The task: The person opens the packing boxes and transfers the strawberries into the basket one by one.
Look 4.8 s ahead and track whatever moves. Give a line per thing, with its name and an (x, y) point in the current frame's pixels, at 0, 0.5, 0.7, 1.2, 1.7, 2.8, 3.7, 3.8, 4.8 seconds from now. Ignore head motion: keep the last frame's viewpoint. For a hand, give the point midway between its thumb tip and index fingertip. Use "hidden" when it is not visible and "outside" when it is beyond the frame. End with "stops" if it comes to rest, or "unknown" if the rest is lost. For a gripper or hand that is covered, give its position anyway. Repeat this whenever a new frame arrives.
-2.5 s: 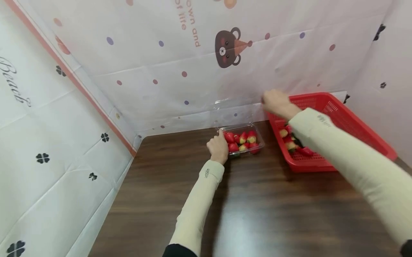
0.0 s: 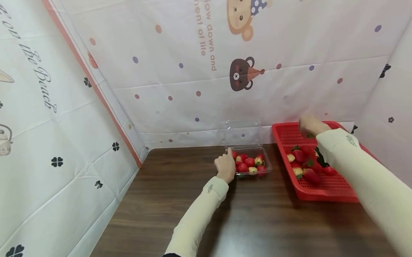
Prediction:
red and yellow strawberry: hidden (298, 146) (313, 164) stops
red and yellow strawberry: (253, 170) (253, 170) (253, 170) (253, 170) (253, 170) (252, 167) (257, 164) (257, 162) (296, 160)

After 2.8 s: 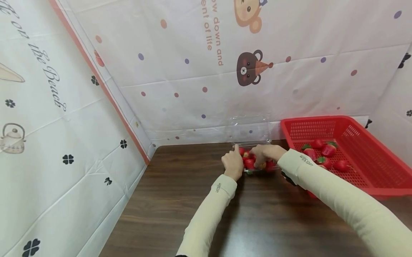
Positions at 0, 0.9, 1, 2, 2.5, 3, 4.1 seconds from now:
red and yellow strawberry: (261, 164) (265, 161) (265, 159) (305, 157) (326, 155) hidden (328, 158)

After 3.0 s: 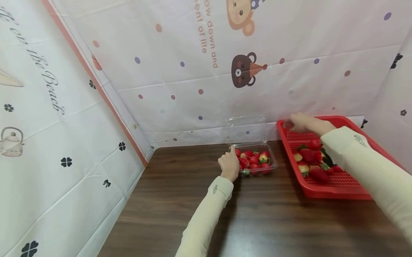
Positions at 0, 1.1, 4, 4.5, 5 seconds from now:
red and yellow strawberry: (264, 157) (261, 157) hidden (323, 157) (323, 157)
right hand: (292, 130) (259, 160) unknown

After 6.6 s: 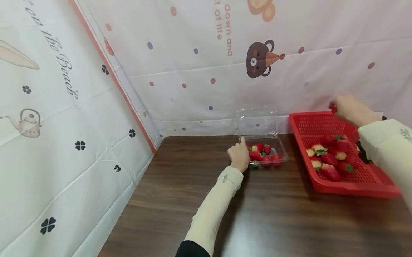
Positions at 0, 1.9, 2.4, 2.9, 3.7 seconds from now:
red and yellow strawberry: (257, 148) (257, 148) (257, 148) (260, 149) (276, 110)

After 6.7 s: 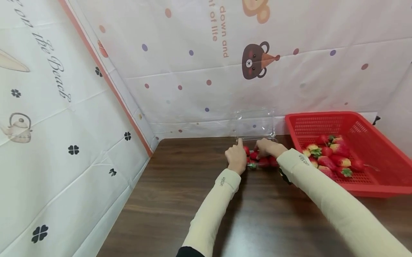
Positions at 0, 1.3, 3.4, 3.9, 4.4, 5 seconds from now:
red and yellow strawberry: hidden (256, 153) hidden hidden (328, 152) (328, 152)

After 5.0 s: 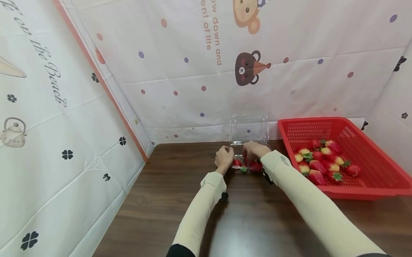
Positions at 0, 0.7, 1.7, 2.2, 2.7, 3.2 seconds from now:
red strawberry: (245, 153) (259, 128) (284, 141) (296, 147) hidden hidden
right hand: (249, 163) (260, 132) unknown

